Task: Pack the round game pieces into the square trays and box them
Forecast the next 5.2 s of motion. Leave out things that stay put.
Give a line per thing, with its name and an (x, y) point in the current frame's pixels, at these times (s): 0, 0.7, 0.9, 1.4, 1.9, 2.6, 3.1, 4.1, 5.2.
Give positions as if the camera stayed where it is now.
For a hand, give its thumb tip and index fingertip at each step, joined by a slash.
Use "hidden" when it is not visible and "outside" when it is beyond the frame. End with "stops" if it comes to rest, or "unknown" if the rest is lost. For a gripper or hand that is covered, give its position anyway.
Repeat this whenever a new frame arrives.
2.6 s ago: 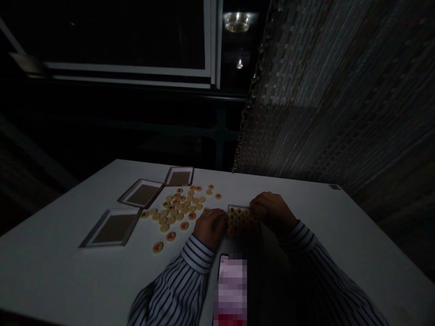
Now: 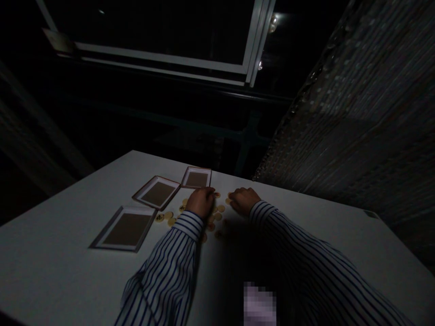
left hand: (213, 195)/(216, 191) (218, 194)/(221, 191) (221, 195)/(222, 190) (229, 198)/(230, 193) (229, 204)/(228, 204) (226, 204)/(225, 201) (209, 205)/(212, 203) (214, 204)/(216, 201) (200, 203)/(201, 199)
right hand: (232, 202)/(232, 200) (228, 203)/(230, 203) (227, 197)/(227, 200) (228, 193)/(226, 196) (234, 194)/(233, 196) (238, 198)/(234, 198) (226, 211)/(221, 207) (218, 201)/(215, 204) (220, 207)/(220, 202)

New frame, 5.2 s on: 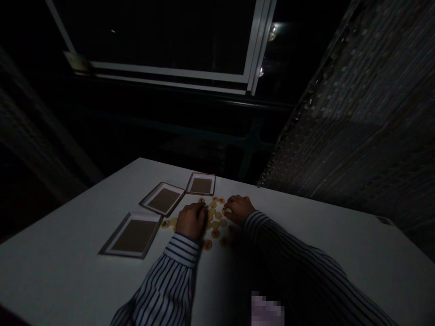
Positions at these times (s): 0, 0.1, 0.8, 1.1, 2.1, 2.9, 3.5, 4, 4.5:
left hand: (205, 209)/(205, 205) (205, 210)/(206, 206) (208, 217)/(212, 212) (212, 219)/(215, 213) (217, 216)/(217, 214) (172, 229)/(174, 225) (179, 230)/(185, 228) (177, 238)/(182, 233) (171, 231)/(174, 227)
right hand: (224, 213)/(224, 208) (225, 213)/(225, 208) (223, 227)/(223, 221) (224, 219)/(223, 218) (220, 221)/(216, 212) (222, 227)/(223, 221) (221, 225)/(221, 217) (217, 226)/(216, 219) (200, 226)/(197, 220)

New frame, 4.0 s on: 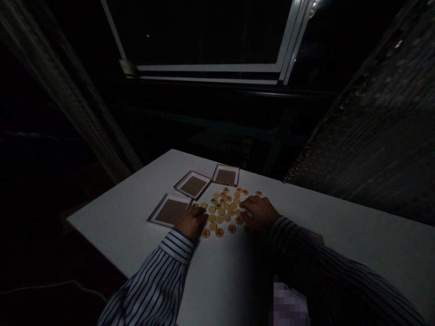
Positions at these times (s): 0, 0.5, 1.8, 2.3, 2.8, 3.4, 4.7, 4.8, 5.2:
round wooden game piece with black character: (203, 206) (202, 207) (192, 206) (192, 206) hidden hidden hidden hidden hidden
left hand: (205, 219)/(209, 216) (202, 211)/(203, 209) (185, 211)/(190, 206) (187, 210)/(192, 203) (199, 206)/(198, 197) (203, 204)/(202, 203) (206, 201)/(205, 203) (206, 199)/(205, 201) (211, 194)/(211, 186)
right hand: (242, 213)/(241, 207) (227, 211)/(224, 205) (200, 215)/(203, 208) (202, 206)/(202, 204) (201, 197)/(201, 200) (214, 189)/(213, 191) (217, 196)/(215, 193) (215, 193)/(214, 191) (214, 186)/(212, 188)

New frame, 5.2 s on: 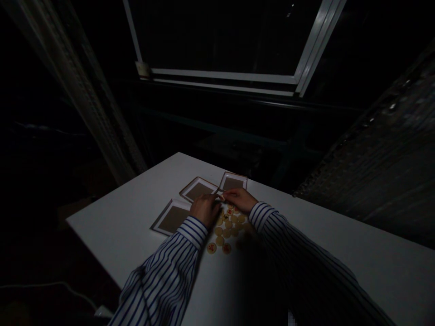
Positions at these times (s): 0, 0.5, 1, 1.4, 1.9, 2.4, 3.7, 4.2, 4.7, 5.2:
round wooden game piece with red character: (222, 197) (222, 198) (224, 199) (241, 209) (268, 225) (284, 240) (310, 254) (312, 257) stops
left hand: (219, 205)/(219, 196) (222, 203)/(221, 196) (226, 203)/(224, 196) (241, 213)/(240, 204) (269, 231)/(267, 220) (287, 246)/(283, 233) (311, 264)/(308, 254) (311, 265)/(309, 255) (312, 262)/(305, 255) (308, 258)/(309, 256)
right hand: (223, 196)/(221, 199) (224, 196)/(221, 199) (240, 190)/(236, 193) (268, 195)/(262, 196) (306, 221)/(295, 218) (327, 247)/(312, 240) (331, 266)/(319, 255) (327, 276)/(315, 260) (328, 271)/(315, 260) unknown

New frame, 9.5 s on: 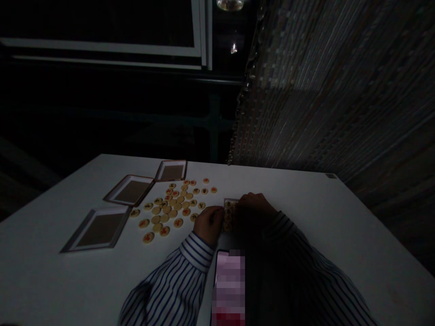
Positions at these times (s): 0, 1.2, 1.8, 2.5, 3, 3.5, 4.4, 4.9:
left hand: (221, 212)/(223, 209) (220, 212)/(223, 209) (208, 216)/(209, 211) (202, 210)/(202, 203) (212, 195)/(211, 190) (215, 191)/(215, 188) (218, 187)/(218, 184) (222, 196)/(221, 190)
right hand: (239, 212)/(241, 210) (243, 198)/(241, 197) (244, 198)/(241, 195) (242, 194)/(238, 191) (233, 191)/(230, 186) (231, 189)/(228, 184) (237, 189)/(232, 182) (242, 195)/(237, 186)

